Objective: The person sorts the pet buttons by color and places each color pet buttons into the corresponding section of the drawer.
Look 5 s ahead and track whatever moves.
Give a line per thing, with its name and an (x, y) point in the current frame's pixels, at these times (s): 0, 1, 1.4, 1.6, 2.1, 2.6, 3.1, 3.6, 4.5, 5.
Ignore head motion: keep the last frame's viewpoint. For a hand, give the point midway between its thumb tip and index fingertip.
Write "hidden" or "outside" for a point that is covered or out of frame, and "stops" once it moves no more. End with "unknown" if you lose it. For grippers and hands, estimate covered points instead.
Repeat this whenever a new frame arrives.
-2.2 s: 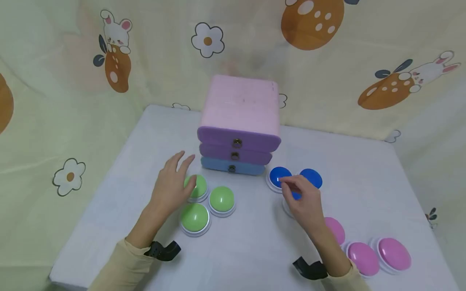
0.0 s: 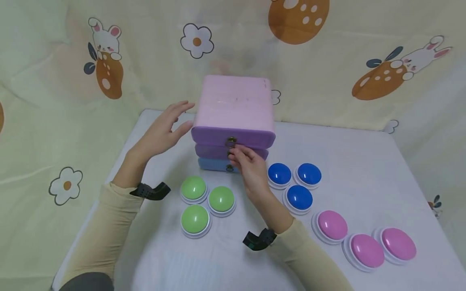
purple drawer with ring pull: (233, 137) (232, 141) (232, 146) (231, 146) (230, 150) (231, 152) (231, 153) (231, 154) stops
left hand: (203, 116) (214, 109) stops
right hand: (242, 148) (235, 150) (234, 156) (235, 160) (234, 168) (236, 172) (236, 174) (236, 175) (236, 180) (233, 182)

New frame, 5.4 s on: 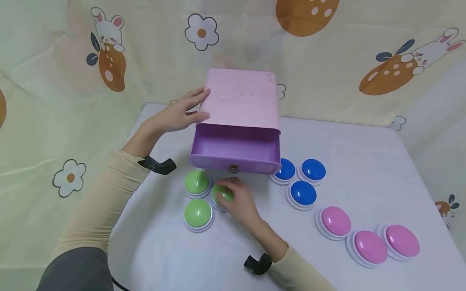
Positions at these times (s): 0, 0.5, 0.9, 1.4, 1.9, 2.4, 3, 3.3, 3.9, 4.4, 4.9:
green pet button: (223, 196) (223, 195) (223, 195) (223, 195) (223, 196) (224, 199) (229, 206) (232, 205) (247, 187) (251, 167) (246, 157)
right hand: (224, 189) (223, 194) (227, 195) (228, 196) (228, 196) (229, 200) (233, 206) (234, 206) (249, 190) (254, 170) (248, 153)

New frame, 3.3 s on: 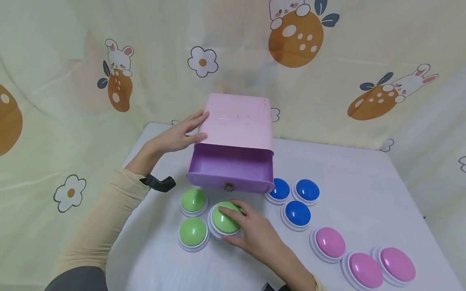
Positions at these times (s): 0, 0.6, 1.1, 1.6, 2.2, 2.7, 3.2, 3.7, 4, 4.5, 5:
green pet button: (226, 219) (238, 200) (242, 181) (238, 172) (237, 167) (234, 169) (229, 164) (225, 162) (227, 164) (225, 160) (226, 161)
right hand: (228, 221) (241, 204) (246, 184) (241, 169) (243, 158) (237, 162) (232, 157) (229, 157) (232, 164) (230, 159) (231, 160)

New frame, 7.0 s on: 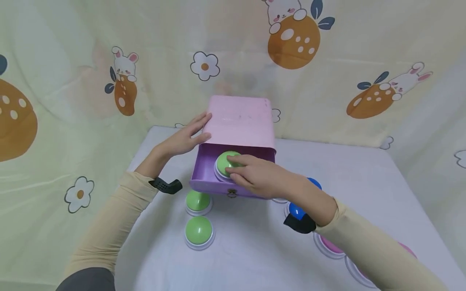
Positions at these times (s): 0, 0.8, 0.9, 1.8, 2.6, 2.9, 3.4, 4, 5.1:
green pet button: (229, 166) (227, 158) (226, 157) (223, 155) stops
green pet button: (199, 232) (199, 232) (199, 232) (199, 232) (199, 232) (199, 232) (198, 232) (201, 234) (264, 167)
right hand: (236, 174) (236, 160) (237, 157) (258, 214) (221, 232) (214, 227) (207, 228) (209, 230) (270, 165)

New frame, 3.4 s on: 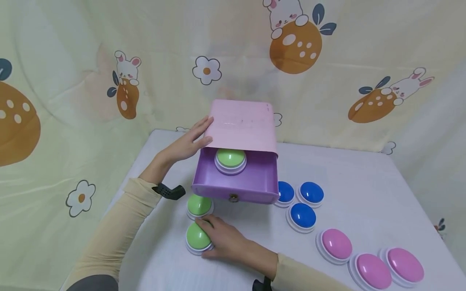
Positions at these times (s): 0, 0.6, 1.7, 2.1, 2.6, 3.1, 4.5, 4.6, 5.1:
green pet button: (199, 237) (202, 238) (266, 171) (251, 156) (247, 164) (252, 171) (253, 165) stops
right hand: (208, 233) (210, 234) (273, 169) (257, 155) (253, 162) (257, 171) (263, 171) (263, 171) (254, 171)

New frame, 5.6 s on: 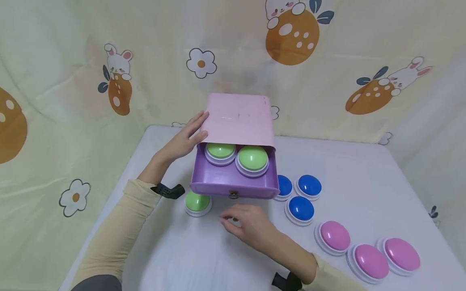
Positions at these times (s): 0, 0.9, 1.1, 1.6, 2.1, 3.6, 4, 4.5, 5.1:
green pet button: (197, 202) (193, 203) (196, 206) (233, 231) (259, 163) (239, 174) (230, 173) (224, 174) (221, 175)
right hand: (228, 216) (198, 201) (201, 204) (232, 229) (259, 163) (245, 178) (238, 178) (233, 177) (230, 177)

